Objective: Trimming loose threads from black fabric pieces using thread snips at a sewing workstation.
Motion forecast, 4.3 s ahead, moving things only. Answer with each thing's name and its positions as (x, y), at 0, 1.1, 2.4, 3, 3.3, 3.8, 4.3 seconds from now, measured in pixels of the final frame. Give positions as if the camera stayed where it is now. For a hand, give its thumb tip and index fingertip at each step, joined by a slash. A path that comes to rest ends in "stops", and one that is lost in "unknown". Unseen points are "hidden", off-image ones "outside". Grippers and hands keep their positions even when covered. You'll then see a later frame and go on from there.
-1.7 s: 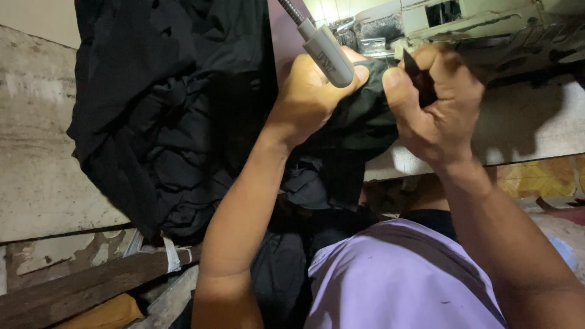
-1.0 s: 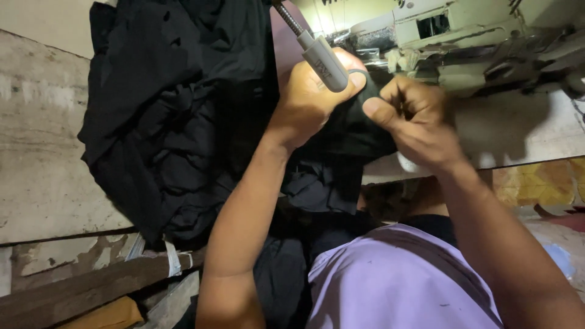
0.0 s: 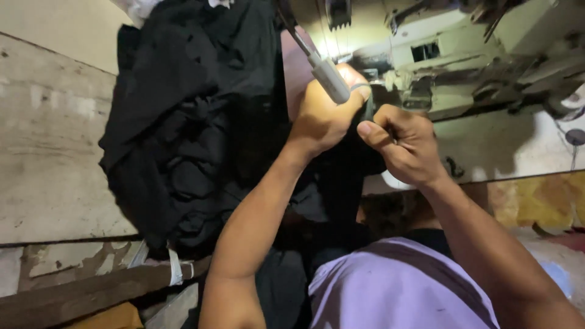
orange-handled thread snips: (396, 138) (426, 97) (394, 107) (394, 108) (404, 100) (399, 109) (399, 109)
black fabric garment: (340, 166) (344, 154) (338, 157) stops
left hand: (366, 89)/(363, 91) (371, 94)/(369, 85) stops
right hand: (366, 122)/(383, 143) (390, 88)/(401, 86) (365, 105)/(372, 107) (367, 102)/(374, 105) (382, 93)/(382, 100) (378, 102)/(379, 108) (377, 98)/(378, 110)

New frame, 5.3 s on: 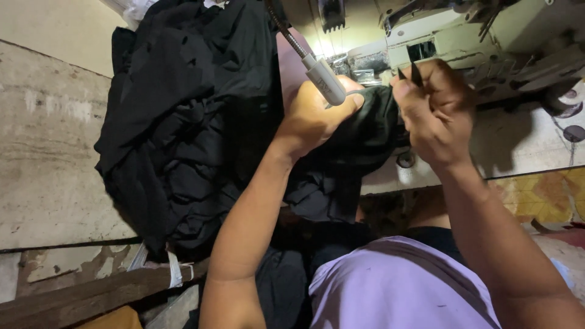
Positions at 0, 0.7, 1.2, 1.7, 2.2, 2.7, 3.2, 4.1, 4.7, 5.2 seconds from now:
orange-handled thread snips: (418, 87) (406, 101) (393, 147) (413, 158) (407, 125) (409, 111) (386, 128) (411, 102) (398, 107) (431, 87)
black fabric garment: (342, 157) (339, 159) (341, 186) (360, 198) (341, 172) (340, 161) (334, 164) (339, 163) stops
left hand: (358, 96)/(361, 104) (360, 98)/(363, 99) (368, 120)/(376, 120) (378, 163)/(384, 163) (349, 109)/(348, 114) (343, 93)/(343, 91) (334, 92)/(344, 90) (341, 105)/(346, 90) (345, 107)/(338, 96) (345, 104)/(321, 106)
right hand: (401, 80)/(404, 97) (368, 88)/(372, 99) (368, 141)/(375, 140) (384, 157)/(379, 148) (369, 128)/(368, 130) (369, 107)/(375, 101) (371, 112)/(369, 110) (385, 87)/(386, 95) (370, 97)/(367, 105) (402, 82)/(397, 94)

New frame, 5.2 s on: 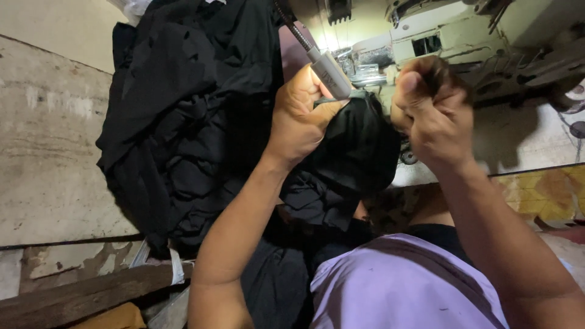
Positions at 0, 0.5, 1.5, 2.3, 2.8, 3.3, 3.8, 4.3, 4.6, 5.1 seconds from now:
orange-handled thread snips: (436, 82) (411, 108) (403, 97) hidden hidden (422, 81) (362, 151) (438, 116) hidden hidden
black fabric garment: (344, 163) (357, 180) (354, 171) (360, 184) (364, 165) (334, 153) (320, 158) (327, 158) (338, 171) (342, 174)
left hand: (348, 100)/(324, 102) (370, 125)/(368, 102) (356, 121)/(358, 121) (361, 145)/(367, 140) (368, 120)/(362, 101) (301, 101)/(278, 96) (313, 83)/(311, 78) (309, 95)/(305, 93) (328, 109)/(324, 107) (331, 120)/(330, 119)
right hand: (406, 77)/(401, 90) (390, 96)/(387, 108) (380, 109)/(390, 97) (388, 108)/(397, 107) (405, 125)/(418, 112) (396, 84)/(389, 97) (347, 134)/(346, 132) (415, 112)/(426, 110) (440, 113)/(455, 104) (417, 132)/(421, 117)

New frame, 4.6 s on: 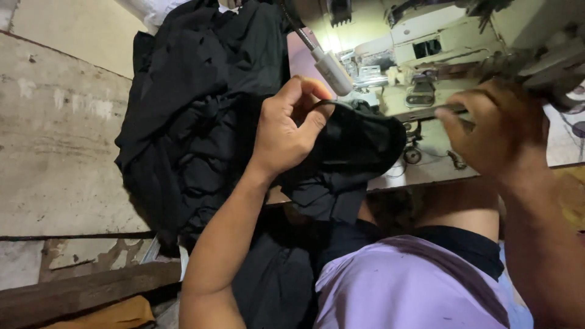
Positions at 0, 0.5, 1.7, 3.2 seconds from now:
black fabric garment: (338, 163) (342, 166) (308, 146) (323, 154)
left hand: (328, 106)/(325, 104) (331, 115)/(330, 114) (301, 91)/(302, 78) (311, 66)/(310, 73)
right hand: (438, 113)/(452, 105) (413, 128)/(416, 113) (355, 107)/(351, 99) (365, 124)/(364, 128)

